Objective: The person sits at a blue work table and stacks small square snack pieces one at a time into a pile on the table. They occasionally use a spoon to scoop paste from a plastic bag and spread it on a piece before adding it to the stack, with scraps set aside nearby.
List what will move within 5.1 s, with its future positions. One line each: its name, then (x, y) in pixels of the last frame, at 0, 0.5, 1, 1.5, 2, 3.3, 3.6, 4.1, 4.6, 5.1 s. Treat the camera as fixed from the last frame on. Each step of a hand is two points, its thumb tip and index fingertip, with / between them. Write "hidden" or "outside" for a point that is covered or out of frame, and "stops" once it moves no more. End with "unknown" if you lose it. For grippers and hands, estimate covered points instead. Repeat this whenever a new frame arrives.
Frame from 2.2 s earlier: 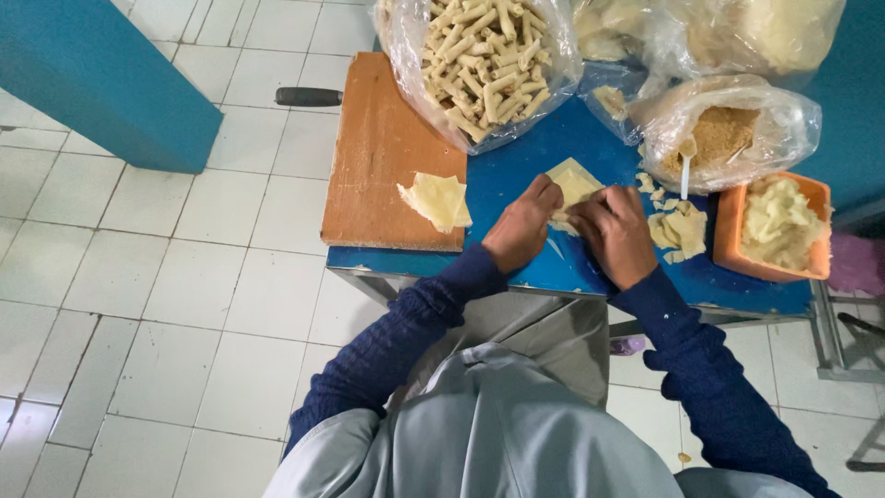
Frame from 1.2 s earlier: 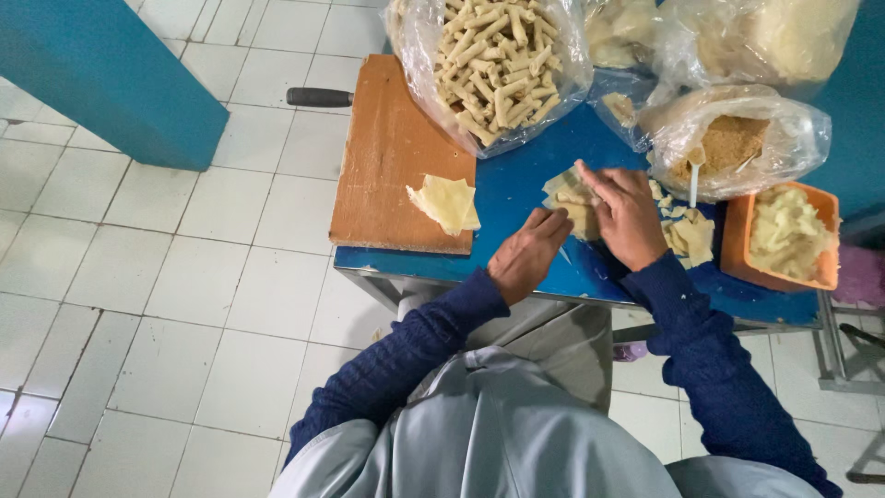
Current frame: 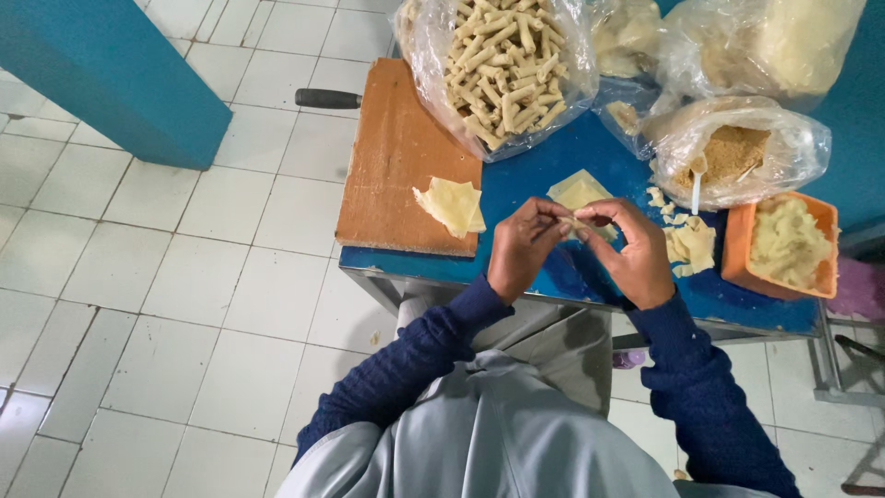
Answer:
white plastic spoon: (697, 184) (697, 184) (697, 184) (695, 182) (694, 181) (605, 229) (595, 228) (652, 214) (702, 181) (702, 181)
left hand: (568, 226)/(564, 215) (566, 230)/(560, 225) (563, 235)/(560, 225) (548, 219)/(533, 225) (560, 231)/(548, 213) (554, 224)/(555, 206) (557, 223)/(557, 200) (563, 226)/(566, 206) (565, 232)/(573, 214) (560, 245)/(573, 221)
right hand: (578, 230)/(585, 211) (580, 241)/(579, 225) (575, 248)/(578, 232) (632, 105)/(623, 81) (692, 202)/(706, 196) (640, 252)/(631, 239) (635, 246)/(630, 236) (695, 244)/(691, 232) (647, 231)/(639, 217) (608, 234)/(614, 230)

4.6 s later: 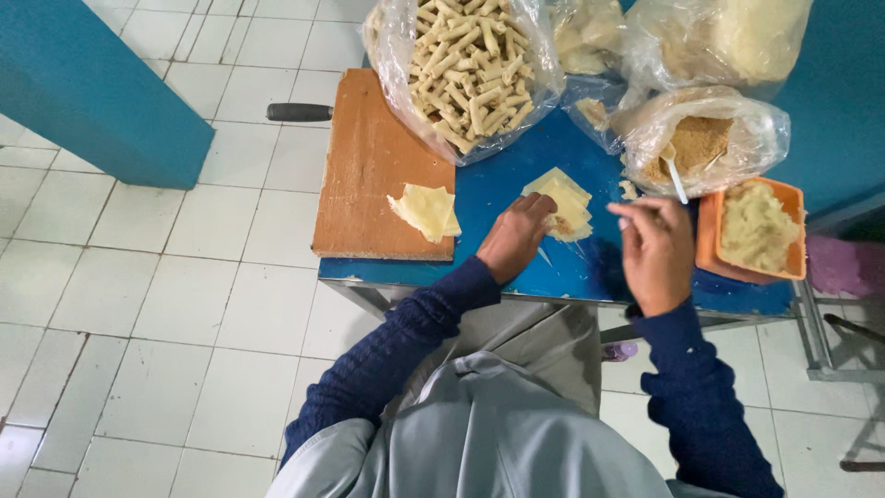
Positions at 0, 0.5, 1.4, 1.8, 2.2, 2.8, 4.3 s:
pastry wrapper for a snack roll: (561, 203) (560, 204) (562, 204) (563, 209) (563, 209) (559, 212) (554, 186)
left hand: (546, 229)/(552, 211) (542, 243)/(553, 218) (551, 219)/(551, 215) (548, 215)/(555, 214) (553, 216)/(551, 213) (554, 204)/(550, 206) (527, 239)/(548, 218)
right hand: (625, 223)/(616, 210) (588, 229)/(594, 224) (574, 212)/(581, 210) (565, 224)/(568, 218) (563, 226)/(568, 215) (562, 222)/(569, 213) (563, 190)/(562, 144)

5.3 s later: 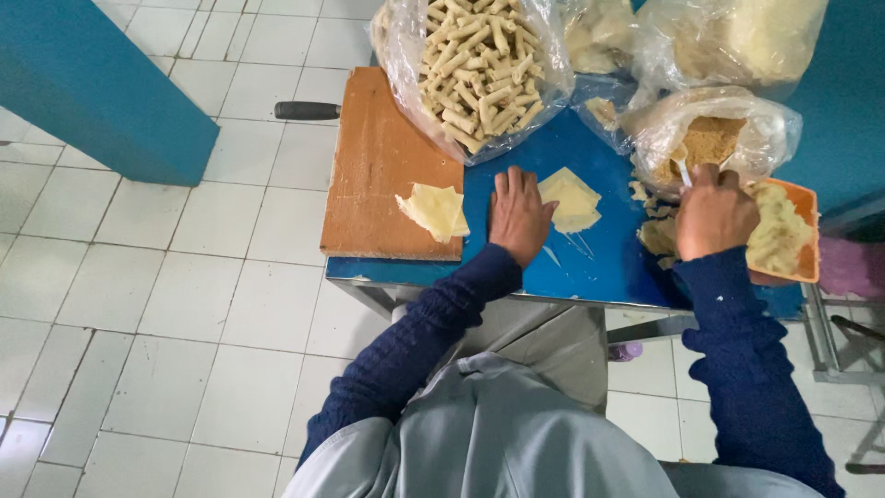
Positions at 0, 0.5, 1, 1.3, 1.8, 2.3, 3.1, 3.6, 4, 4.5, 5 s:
white plastic spoon: (683, 167) (679, 179) (700, 172) (637, 214) (571, 252) (638, 214) (691, 165) stops
pastry wrapper for a snack roll: (568, 201) (568, 201) (595, 197) (560, 236) (554, 238) stops
stack of square pastry wrappers: (568, 201) (568, 201) (599, 198) (564, 237) (554, 233) stops
left hand: (555, 206)/(533, 182) (550, 195)/(541, 181) (592, 192)/(584, 174) (545, 227)/(540, 203) (533, 257)/(526, 237) (528, 245)/(524, 242) (534, 249)/(536, 233) (547, 254)/(548, 234) (552, 261)/(552, 246) (547, 259)/(548, 250) (545, 246)/(544, 240)
right hand: (680, 191)/(698, 183) (689, 192)/(692, 189) (717, 193)/(718, 188) (668, 247)/(663, 232) (615, 276)/(606, 262) (671, 246)/(671, 238) (588, 266)/(592, 256) (578, 262)/(574, 250) (575, 246)/(576, 244) (569, 256)/(564, 246) (566, 247)/(567, 242)

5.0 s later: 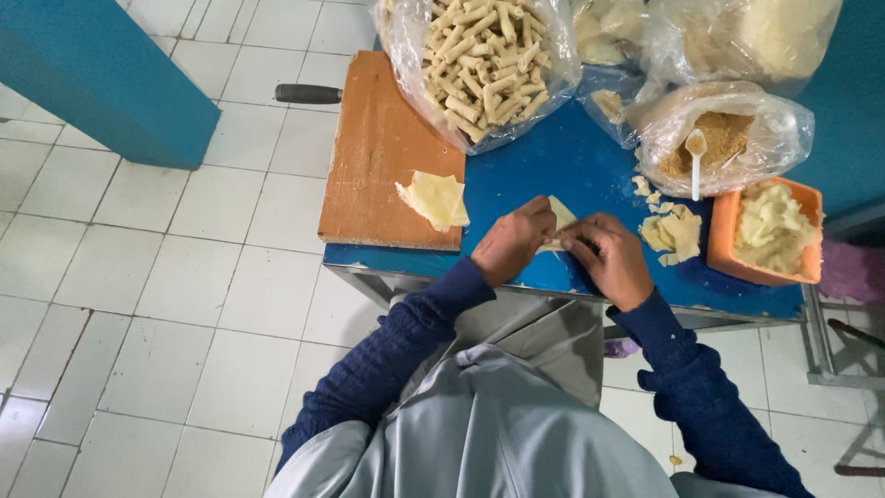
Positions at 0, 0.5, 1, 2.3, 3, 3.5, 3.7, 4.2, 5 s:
white plastic spoon: (696, 162) (696, 162) (696, 162) (697, 159) (705, 149) (593, 238) (573, 240) (568, 241) (693, 153)
pastry wrapper for a snack roll: (557, 237) (557, 234) (548, 221) hidden hidden hidden hidden hidden hidden
left hand: (545, 240)/(544, 234) (548, 240)/(546, 234) (534, 265)/(545, 246) (526, 269)/(545, 244) (533, 263)/(540, 244) (527, 248)/(517, 232) (523, 247)/(512, 233) (529, 240)/(521, 240) (540, 251)/(542, 229)
right hand: (566, 242)/(567, 236) (563, 241)/(564, 232) (575, 233)/(555, 203) (693, 197)/(711, 183) (709, 176)/(710, 165) (623, 264)/(613, 251) (609, 260)/(600, 245) (625, 262)/(604, 241) (654, 215)/(646, 201)

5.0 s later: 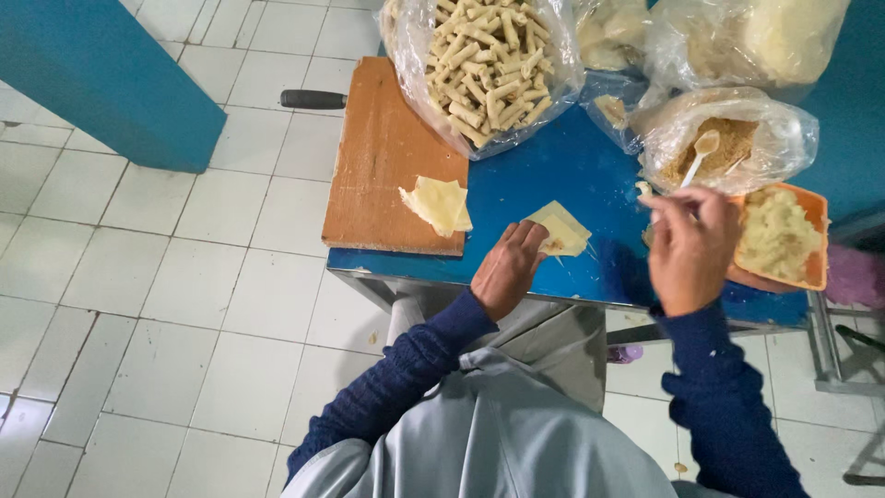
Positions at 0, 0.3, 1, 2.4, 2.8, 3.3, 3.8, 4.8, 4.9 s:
pastry wrapper for a snack roll: (559, 230) (558, 230) (557, 233) (557, 230) (556, 230) (556, 229) (548, 211) hidden hidden
left hand: (544, 256)/(545, 234) (541, 251)/(545, 233) (545, 258)/(548, 240) (547, 234)/(547, 232) (550, 230)/(546, 229) (548, 231)/(547, 227) (536, 262)/(548, 241) stops
right hand: (658, 220)/(650, 207) (585, 254)/(588, 236) (575, 254)/(567, 231) (563, 239)/(565, 233) (563, 241)/(565, 232) (562, 238)/(566, 231) (575, 227)/(560, 195) (702, 171)/(728, 160) (681, 189)/(708, 176)

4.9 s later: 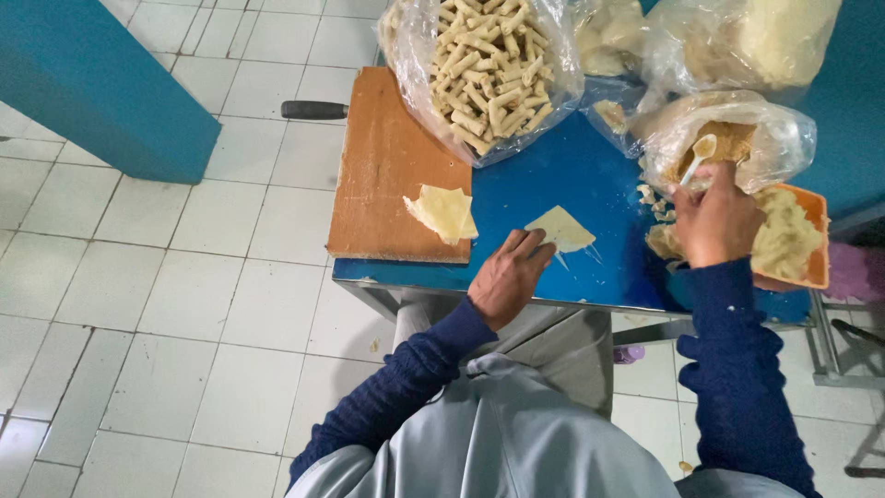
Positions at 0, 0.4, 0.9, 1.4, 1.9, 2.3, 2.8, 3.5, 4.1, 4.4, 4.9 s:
white plastic spoon: (697, 160) (703, 164) (694, 158) (633, 226) (576, 236) (575, 237) (724, 154) (702, 166) stops
left hand: (543, 267)/(551, 248) (539, 266)/(550, 247) (540, 265)/(549, 249) (533, 241)/(523, 223) (524, 232)/(529, 219) (524, 228)/(530, 210) (545, 229)/(544, 201) (546, 254)/(551, 221) (552, 260)/(553, 225) (554, 260)/(554, 226) (545, 226)/(547, 226)
right hand: (679, 190)/(706, 177) (701, 198)/(705, 191) (699, 187)/(698, 176) (661, 265)/(652, 245) (625, 257)/(610, 242) (644, 266)/(620, 241) (743, 197)/(744, 176) (592, 239)/(593, 223) (575, 244)/(567, 230) (574, 247)/(570, 232) (571, 224)/(574, 219)

